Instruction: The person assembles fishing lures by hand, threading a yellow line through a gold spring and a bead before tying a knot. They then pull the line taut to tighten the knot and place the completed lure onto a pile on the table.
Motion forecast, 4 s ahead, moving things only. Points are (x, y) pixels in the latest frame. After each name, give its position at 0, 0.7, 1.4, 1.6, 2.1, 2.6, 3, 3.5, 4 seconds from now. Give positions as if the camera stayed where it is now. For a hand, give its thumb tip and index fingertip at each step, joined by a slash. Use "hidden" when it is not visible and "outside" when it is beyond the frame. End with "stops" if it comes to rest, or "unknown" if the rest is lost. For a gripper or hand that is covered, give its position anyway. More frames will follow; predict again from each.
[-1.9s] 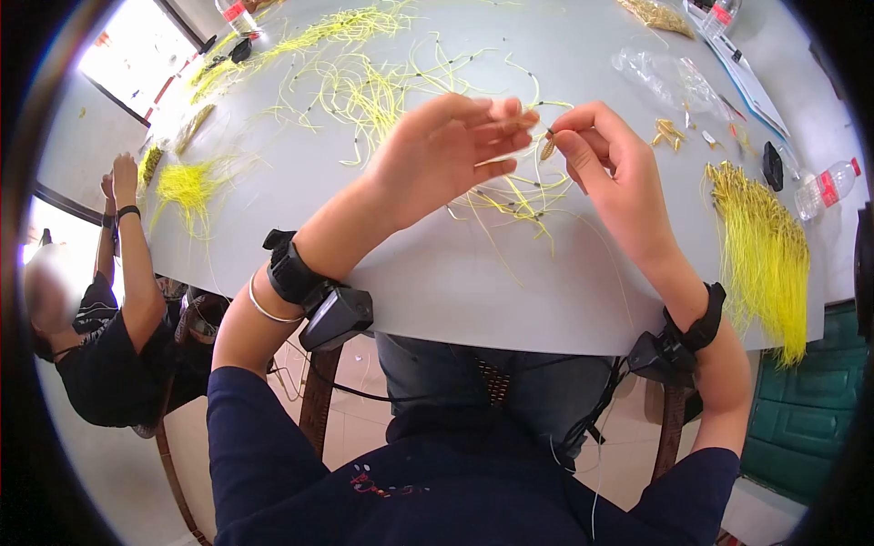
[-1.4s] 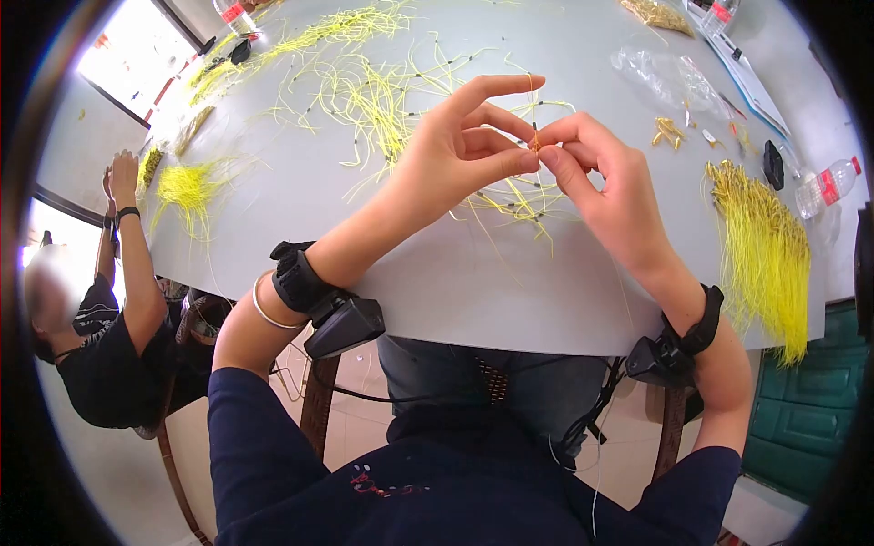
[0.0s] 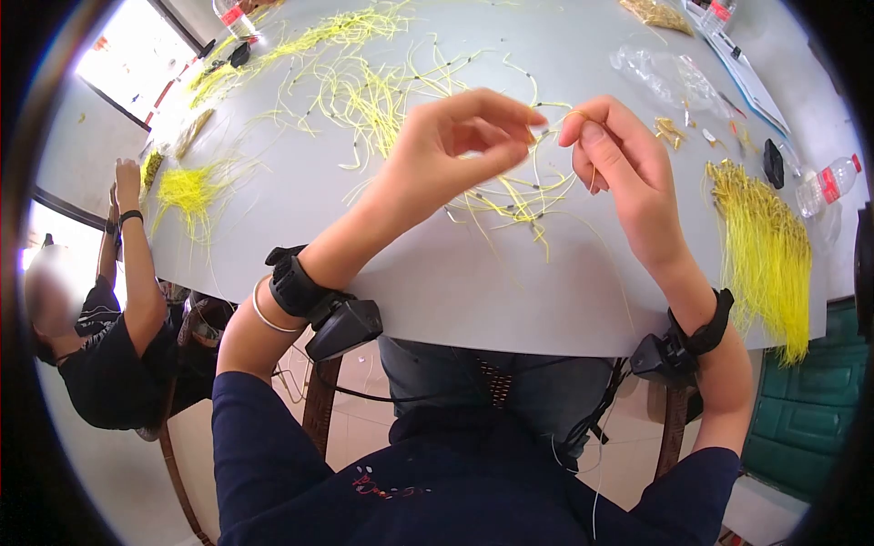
yellow line lure with gold spring and bead: (541, 134) (533, 165) (517, 178) (523, 175) (535, 156) (540, 163) (546, 178) (519, 206) (535, 164)
left hand: (522, 147)/(528, 121) (544, 173)/(541, 168) (519, 179)/(516, 176) (525, 180)/(523, 177) (528, 159)/(520, 150) (537, 154)/(537, 143) (547, 196)/(544, 182) (532, 196)/(518, 196) (533, 167)/(511, 154)
right hand: (582, 134)/(563, 148) (580, 130)/(559, 142) (546, 161)/(529, 156) (548, 166)/(539, 158) (539, 164)/(530, 153) (693, 107)/(667, 95) (653, 90)/(614, 75) (547, 183)/(542, 175) (675, 147)/(650, 155)

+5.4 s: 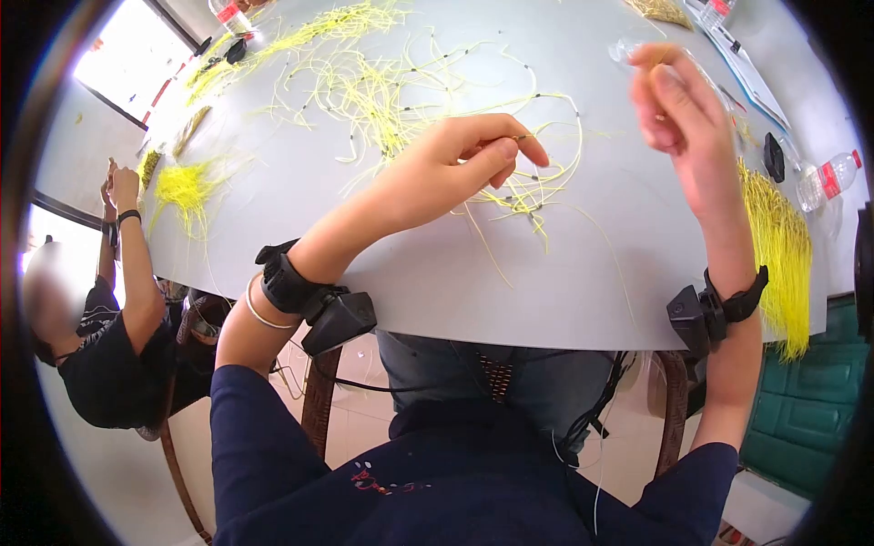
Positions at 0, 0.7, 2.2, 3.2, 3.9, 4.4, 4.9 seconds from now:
yellow line lure with gold spring and bead: (524, 138) (541, 143) (432, 353) (530, 110) (538, 125) (536, 127) (544, 147)
left hand: (525, 146)/(528, 170) (529, 138)/(523, 143) (379, 375)/(407, 366) (523, 118)/(507, 127) (530, 130)/(512, 138) (528, 132)/(510, 140) (538, 157)/(522, 158)
right hand: (652, 68)/(632, 63) (564, 154)/(571, 153) (567, 150)/(573, 147) (586, 113)/(568, 107) (577, 120)/(562, 121) (579, 120)/(553, 113) (560, 141)/(540, 140)

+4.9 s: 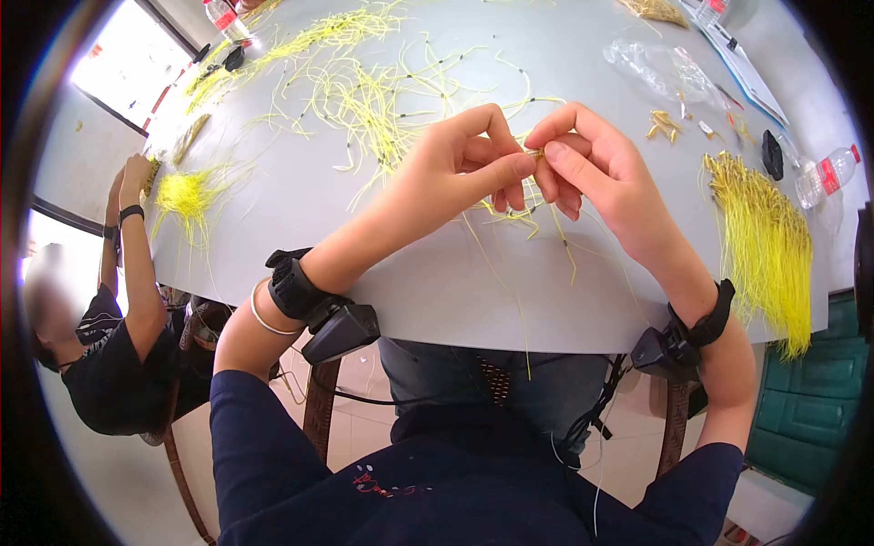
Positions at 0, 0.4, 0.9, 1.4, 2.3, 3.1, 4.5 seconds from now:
yellow line lure with gold spring and bead: (537, 154) (529, 165) (531, 176) (531, 179) (539, 166) (500, 130) (539, 139)
left hand: (531, 164)/(516, 166) (522, 175)/(511, 157) (512, 144)/(498, 131) (521, 155)/(509, 136) (522, 179)/(522, 139) (446, 85)/(465, 88) (468, 101)/(482, 117)
right hand: (552, 148)/(532, 147) (544, 161)/(532, 161) (532, 157)/(535, 167) (530, 162)/(542, 174) (548, 142)/(552, 151) (534, 155)/(536, 157) (615, 100)/(594, 107)

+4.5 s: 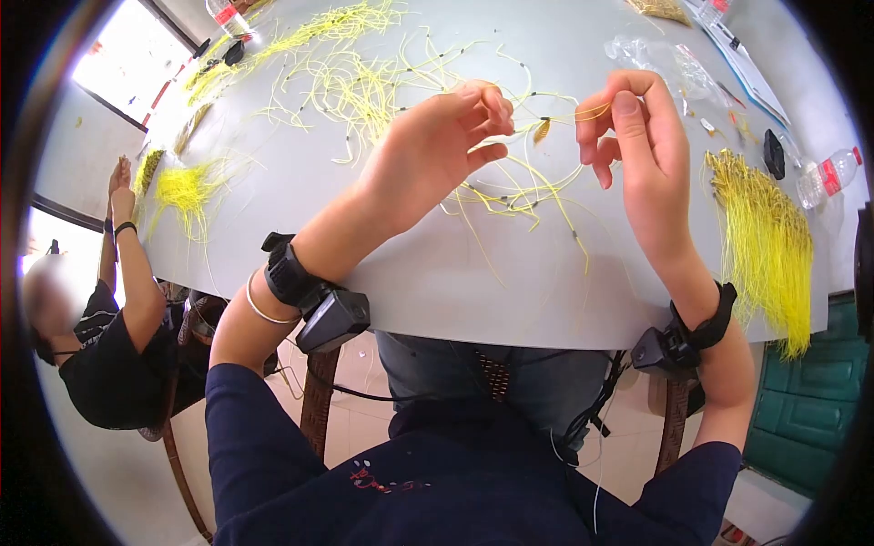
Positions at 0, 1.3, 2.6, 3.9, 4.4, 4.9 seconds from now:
yellow line lure with gold spring and bead: (542, 130) (503, 103) (524, 157) (515, 153) (518, 157) (523, 144)
left hand: (470, 91)/(484, 107) (506, 119)/(445, 124) (530, 153)/(541, 131) (515, 160)/(502, 177) (517, 161)/(523, 175) (516, 142)/(519, 144)
right hand: (619, 92)/(597, 99) (608, 96)/(585, 108) (587, 107)/(564, 104) (535, 157)/(529, 144) (539, 160)/(538, 153) (545, 143)/(536, 142)

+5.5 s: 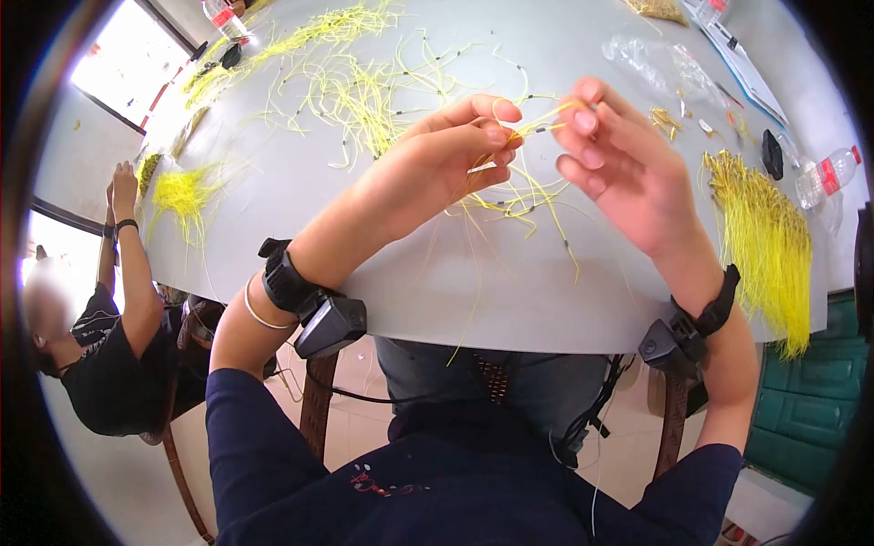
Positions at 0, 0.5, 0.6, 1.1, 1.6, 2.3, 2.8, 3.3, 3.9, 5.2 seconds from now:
yellow line lure with gold spring and bead: (527, 131) (555, 196) (557, 206) (560, 205) (541, 187) (520, 177) (544, 175) (539, 218) (553, 188) (545, 181)
left hand: (500, 132)/(511, 119) (536, 208)/(552, 195) (542, 218)/(553, 204) (546, 236)/(542, 221) (541, 211)/(532, 208) (527, 198)/(485, 199) (533, 186)/(509, 160) (544, 253)/(543, 258) (546, 186)/(504, 228) (534, 182)/(520, 175)
right hand: (612, 113)/(582, 101) (694, 83)/(686, 51) (677, 88)/(665, 54) (682, 83)/(666, 53) (693, 84)/(646, 37) (543, 177)/(542, 169) (683, 97)/(649, 100) (668, 84)/(630, 87) (706, 75)/(687, 71) (560, 165)/(560, 157)

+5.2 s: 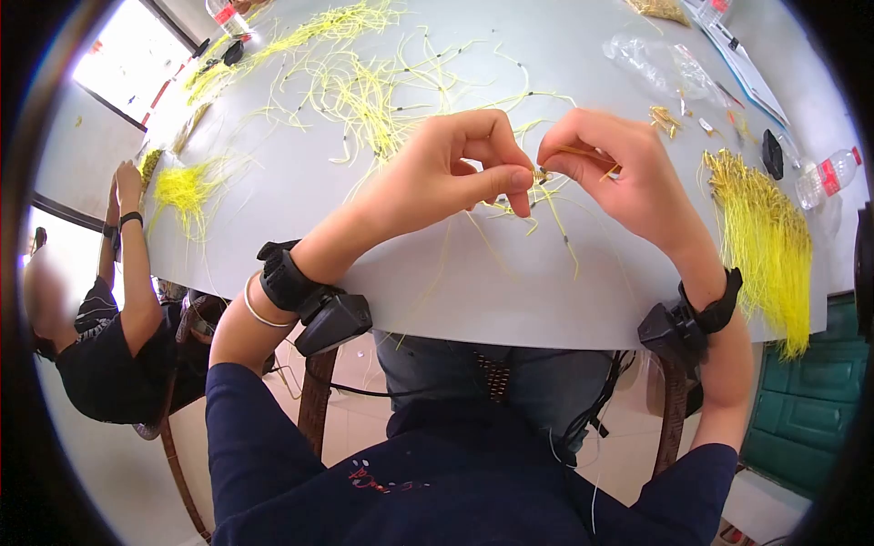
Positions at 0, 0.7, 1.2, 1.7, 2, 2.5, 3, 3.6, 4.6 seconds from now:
yellow line lure with gold spring and bead: (541, 175) (545, 193) (547, 139) (617, 104) (639, 113) (665, 233) (752, 252) hidden hidden
left hand: (530, 176)/(516, 169) (537, 217)/(517, 213) (541, 158)/(526, 192) (541, 177)/(528, 214) (541, 187)/(529, 223) (538, 179)/(526, 213) (533, 181)/(524, 211) (530, 170)/(521, 199) (506, 125)/(505, 159)
right hand: (556, 159)/(556, 151) (600, 88)/(603, 63) (556, 135)/(546, 127) (689, 46)/(674, 39) (730, 46)/(714, 37) (795, 294)/(796, 301) (752, 254)/(752, 253) (700, 160)/(697, 150) (577, 245)/(570, 231)

